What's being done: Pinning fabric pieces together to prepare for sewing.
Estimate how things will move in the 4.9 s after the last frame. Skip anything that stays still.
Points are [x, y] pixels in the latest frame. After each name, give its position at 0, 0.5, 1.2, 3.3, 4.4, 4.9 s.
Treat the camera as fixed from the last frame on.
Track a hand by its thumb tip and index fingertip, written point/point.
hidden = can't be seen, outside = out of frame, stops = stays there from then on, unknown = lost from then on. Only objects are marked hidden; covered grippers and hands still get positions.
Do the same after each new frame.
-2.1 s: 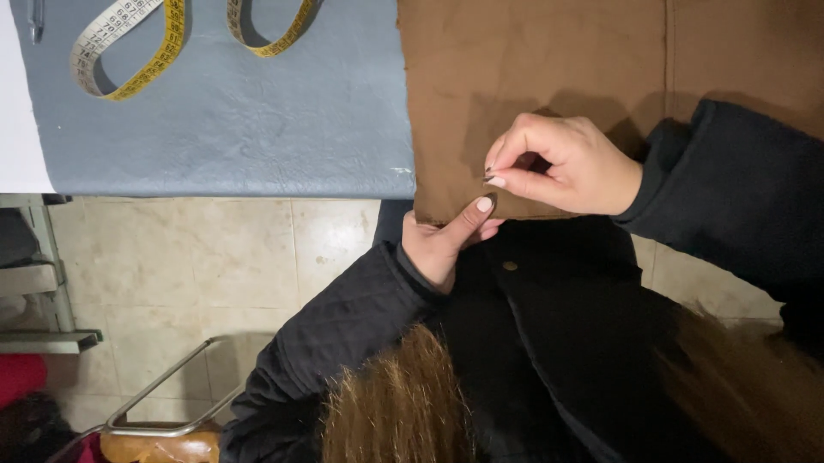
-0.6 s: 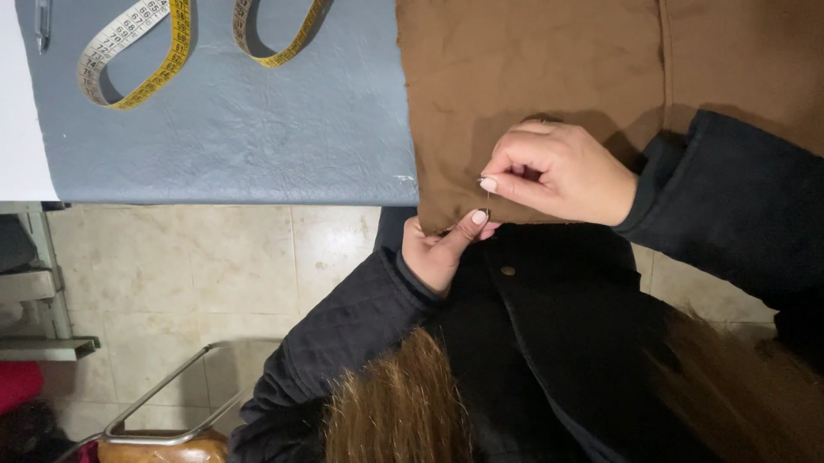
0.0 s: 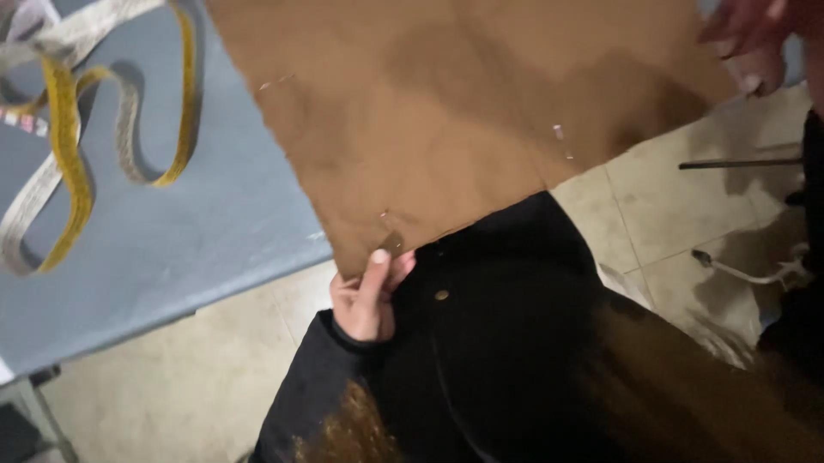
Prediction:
brown fabric panel: [470, 90] [459, 51] [471, 43] [595, 28] [479, 93] [486, 85]
sewing pin: [388, 223] [404, 219] [420, 209] hidden hidden hidden
left hand: [382, 258]/[389, 241] [372, 246]/[378, 234] [367, 238]/[364, 210] [414, 27]/outside [307, 166]/[259, 118] [297, 179]/[255, 130]
right hand: [665, 80]/[617, 59] [691, 139]/[675, 85] [757, 87]/[784, 44] outside [692, 146]/[738, 68] [727, 21]/outside

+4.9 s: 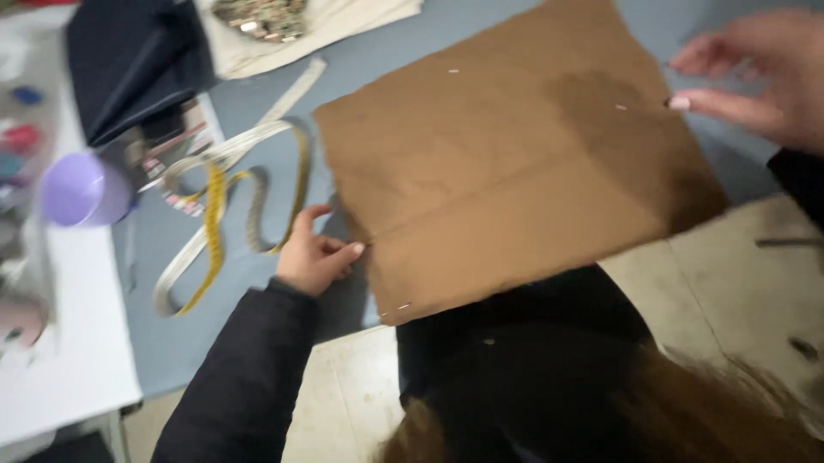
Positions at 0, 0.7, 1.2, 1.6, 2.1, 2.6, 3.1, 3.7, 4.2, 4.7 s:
brown fabric panel: [509, 167] [509, 161] [509, 161] [514, 156] [507, 153] stops
sewing pin: hidden hidden outside outside [594, 0] [581, 12] [572, 12] [571, 12] [562, 32] [568, 23]
left hand: [352, 245]/[324, 210] [483, 79]/[480, 49] [546, 38]/[519, 6] [556, 34]/[524, 8] [554, 35]/[536, 0] [558, 11]/[555, 9] [559, 8]/[556, 11] [560, 11]/[556, 5] [555, 15]/outside [556, 15]/outside
right hand: [699, 108]/[701, 63] outside outside outside [605, 5]/outside [590, 17]/[598, 12] [579, 24]/[588, 14] [578, 23]/[581, 10] [570, 35]/[574, 30] [579, 24]/[591, 15]

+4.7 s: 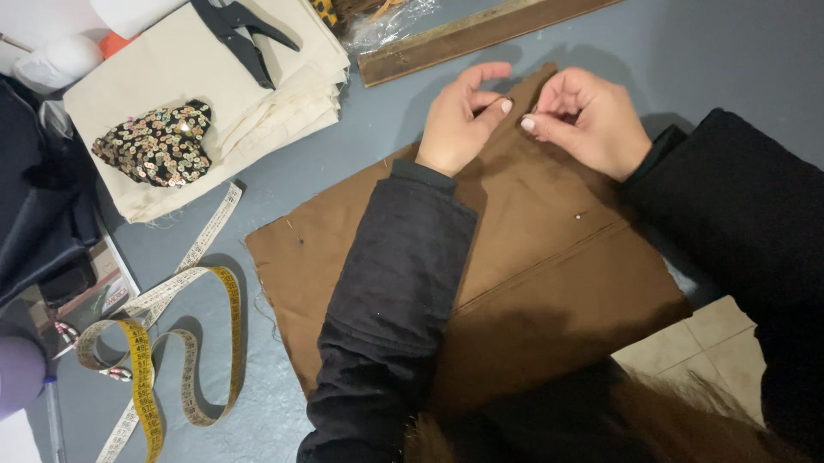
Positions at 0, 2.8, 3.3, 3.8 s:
brown fabric panel: [479, 260] [470, 294] [467, 265] [487, 271]
sewing pin: [521, 120] hidden [483, 114] [503, 118]
left hand: [507, 107]/[509, 71] [313, 370]/[279, 337] [287, 286]/[253, 271] [314, 275]/[256, 254]

